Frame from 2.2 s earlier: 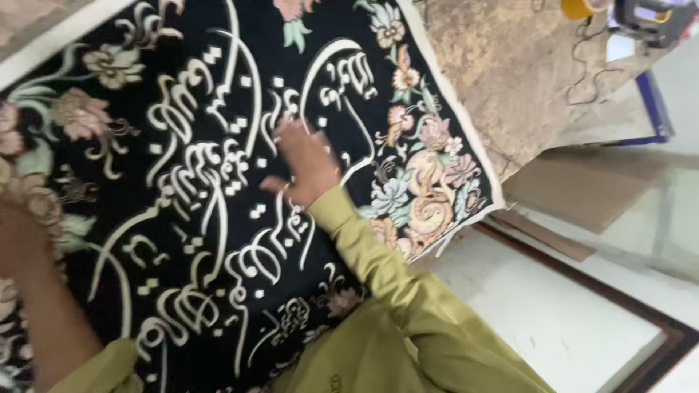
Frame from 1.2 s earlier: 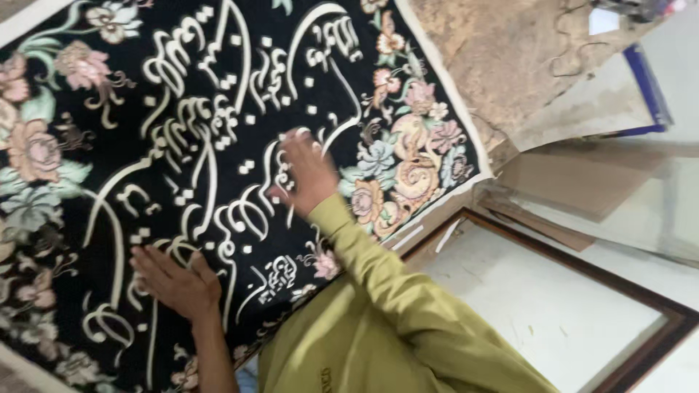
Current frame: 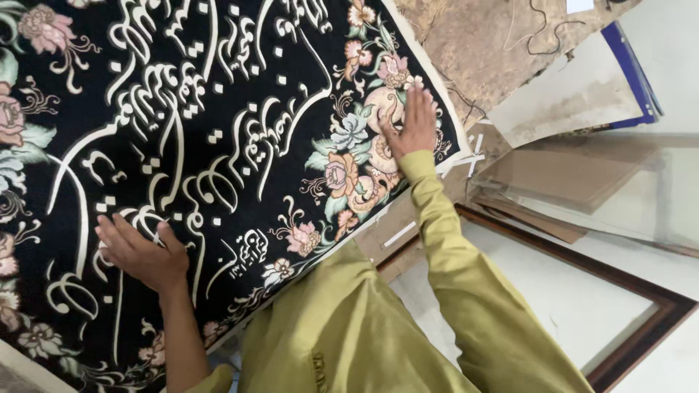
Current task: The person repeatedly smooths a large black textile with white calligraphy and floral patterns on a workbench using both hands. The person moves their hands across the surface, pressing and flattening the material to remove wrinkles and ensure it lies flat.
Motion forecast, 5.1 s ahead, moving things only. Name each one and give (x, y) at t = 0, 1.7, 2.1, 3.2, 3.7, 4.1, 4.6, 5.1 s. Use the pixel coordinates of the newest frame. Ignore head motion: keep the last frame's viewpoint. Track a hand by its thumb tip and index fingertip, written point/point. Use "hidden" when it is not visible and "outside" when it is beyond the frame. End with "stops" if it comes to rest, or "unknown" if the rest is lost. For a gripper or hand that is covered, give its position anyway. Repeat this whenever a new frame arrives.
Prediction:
black textile with white calligraphy and floral border: (166, 115) (157, 118) (159, 122) (159, 118) (160, 119) (160, 124) (173, 151) (188, 164)
left hand: (161, 220)/(116, 215) (146, 227)/(106, 226) (146, 221)/(107, 223) (148, 221)/(107, 218) (147, 219)/(109, 218) (154, 219)/(119, 216) (162, 210)/(125, 212) (160, 207)/(124, 206)
right hand: (375, 121)/(412, 85) (435, 128)/(442, 131) (344, 153)/(349, 116) (432, 123)/(435, 108) (441, 121)/(444, 112) (330, 189)/(319, 158) (404, 131)/(425, 87) (338, 271)/(298, 255)

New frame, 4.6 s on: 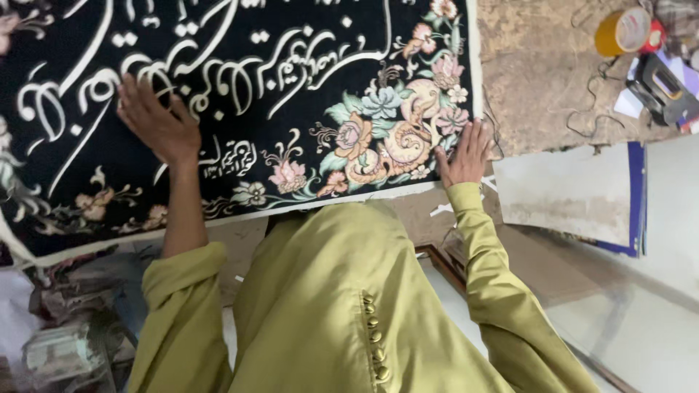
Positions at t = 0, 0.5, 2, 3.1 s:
black textile with white calligraphy and floral border: (213, 38) (219, 59) (246, 23) (223, 13)
left hand: (172, 88)/(136, 70) (172, 83)/(139, 62) (65, 194)/(34, 193) (229, 143)/(204, 121)
right hand: (425, 142)/(463, 112) (301, 236)/(273, 201) (381, 122)/(397, 85) (398, 141)/(425, 108)

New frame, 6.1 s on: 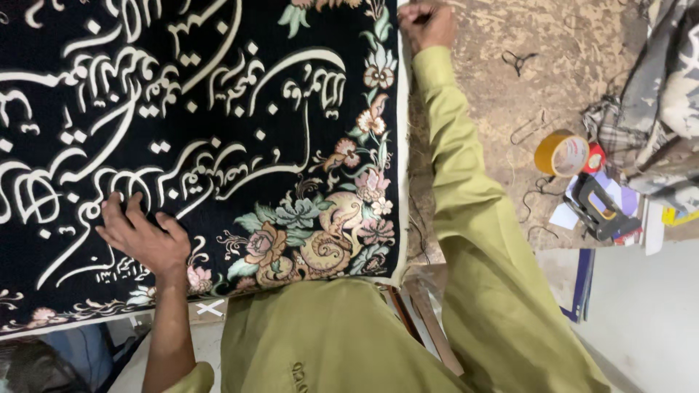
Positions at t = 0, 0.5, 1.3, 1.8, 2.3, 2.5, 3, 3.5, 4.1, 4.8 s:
black textile with white calligraphy and floral border: (126, 109) (126, 99) (140, 97) (139, 98) (121, 93) (120, 104) (123, 96) (123, 92) (123, 99) (125, 104)
left hand: (157, 210)/(139, 194) (154, 200)/(136, 183) (145, 192)/(129, 170) (143, 189)/(128, 168) (149, 194)/(134, 175) (148, 188)/(135, 176) (154, 167)/(141, 149) (136, 157)/(118, 135) (141, 164)/(125, 144) (149, 166)/(133, 144)

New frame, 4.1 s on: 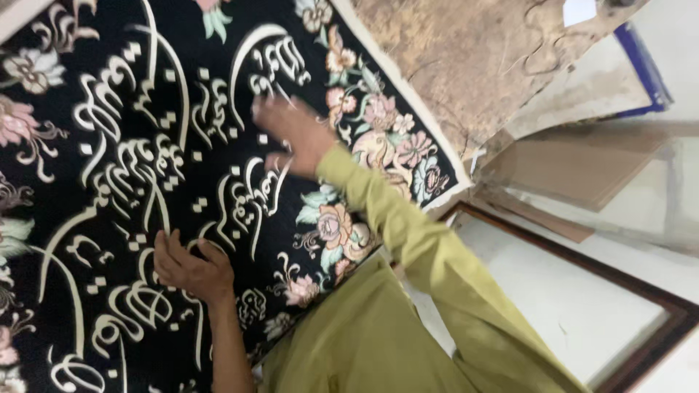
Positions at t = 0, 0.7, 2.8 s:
right hand: (264, 169)/(255, 116) (272, 73)/(298, 31) (278, 59)/(286, 3)

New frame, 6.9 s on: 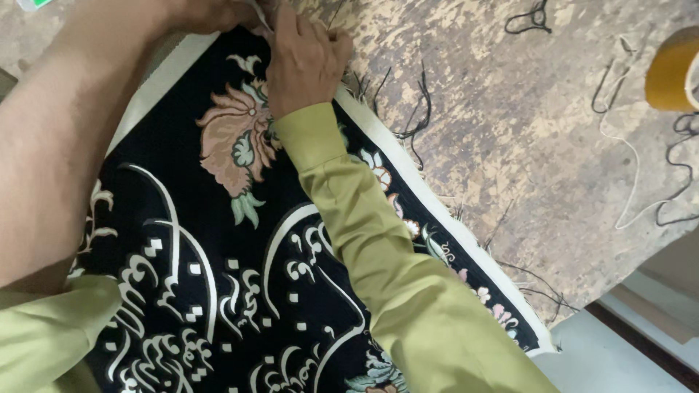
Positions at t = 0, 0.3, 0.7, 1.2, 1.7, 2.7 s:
black textile with white calligraphy and floral border: (202, 366) (201, 365) (223, 371) (231, 372) (201, 379) (183, 372)
right hand: (280, 33)/(283, 17) (276, 28)/(285, 6) (290, 20)/(311, 7) (295, 19)/(311, 7) (301, 16)/(319, 7) outside/(366, 6)

